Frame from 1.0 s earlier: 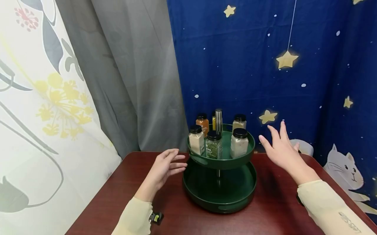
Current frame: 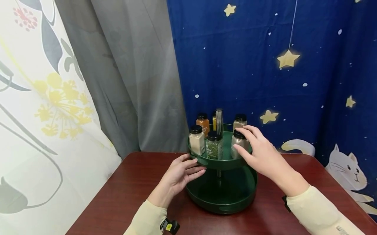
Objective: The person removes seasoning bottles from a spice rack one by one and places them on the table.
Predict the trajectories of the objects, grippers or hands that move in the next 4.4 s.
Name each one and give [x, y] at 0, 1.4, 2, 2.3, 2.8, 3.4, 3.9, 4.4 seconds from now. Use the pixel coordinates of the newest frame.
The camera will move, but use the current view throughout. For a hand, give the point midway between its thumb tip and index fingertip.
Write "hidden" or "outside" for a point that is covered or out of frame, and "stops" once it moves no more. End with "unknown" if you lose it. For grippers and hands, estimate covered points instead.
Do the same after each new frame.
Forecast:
black-lidded jar of greyish-white seasoning: [239, 144] [245, 136] [252, 155] [257, 172] [273, 209] [284, 225] stops
right hand: [232, 138] [240, 129] [246, 148] [249, 163] [262, 203] [273, 221] [273, 224] [273, 226]

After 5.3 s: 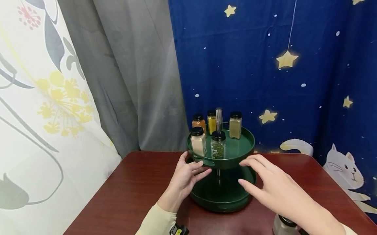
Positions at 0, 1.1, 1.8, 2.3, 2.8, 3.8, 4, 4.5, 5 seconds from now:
black-lidded jar of green herbs: [218, 146] [225, 147] [226, 146] [230, 139] [231, 180] [239, 207] [239, 211] [243, 220] [244, 223]
right hand: [235, 174] [213, 137] [217, 134] [225, 128] [228, 170] [229, 200] [229, 206] [236, 218] [239, 222]

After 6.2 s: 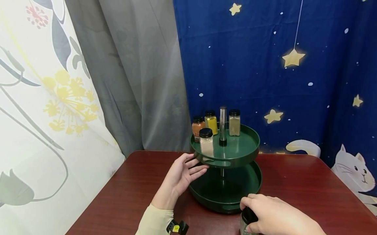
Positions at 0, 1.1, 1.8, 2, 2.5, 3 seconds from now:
left hand: [191, 153] [200, 158] [199, 156] [198, 155] [200, 155] [201, 153]
right hand: [241, 225] [244, 225] [243, 224] [242, 224] [244, 214] [248, 199]

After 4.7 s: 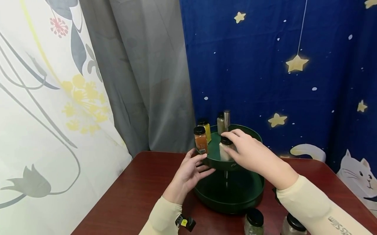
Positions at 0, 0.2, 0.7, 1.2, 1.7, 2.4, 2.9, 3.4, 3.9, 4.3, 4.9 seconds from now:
black-lidded jar of cream powder: [226, 149] [226, 149] [227, 149] [227, 148] [230, 147] [231, 143] [233, 141] [235, 145] [233, 153] [229, 164] [221, 187]
left hand: [196, 151] [196, 150] [201, 158] [203, 161] [203, 160] [202, 159] [202, 157] [203, 158] [203, 157] [200, 156] [198, 150]
right hand: [218, 142] [219, 141] [220, 142] [221, 140] [223, 138] [226, 133] [228, 131] [230, 133] [227, 142] [223, 155] [214, 175]

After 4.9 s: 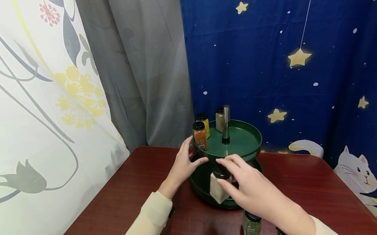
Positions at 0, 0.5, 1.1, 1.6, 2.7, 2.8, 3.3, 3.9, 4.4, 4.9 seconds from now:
black-lidded jar of cream powder: [220, 185] [220, 200] [220, 212] [220, 216] [222, 219] stops
right hand: [213, 173] [211, 191] [212, 204] [212, 209] [215, 213] [215, 214] [215, 214] [216, 213] [216, 209] [218, 180]

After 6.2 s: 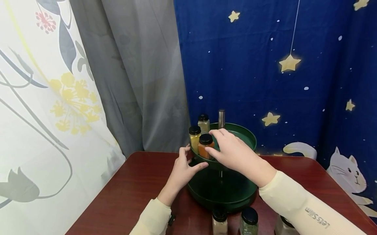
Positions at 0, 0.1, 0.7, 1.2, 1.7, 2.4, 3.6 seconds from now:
black-lidded jar of orange spice: [206, 146] [206, 146] [206, 147] [207, 148] [209, 146] [211, 149] [193, 206]
right hand: [204, 142] [204, 142] [201, 142] [203, 142] [204, 136] [205, 138] [185, 196]

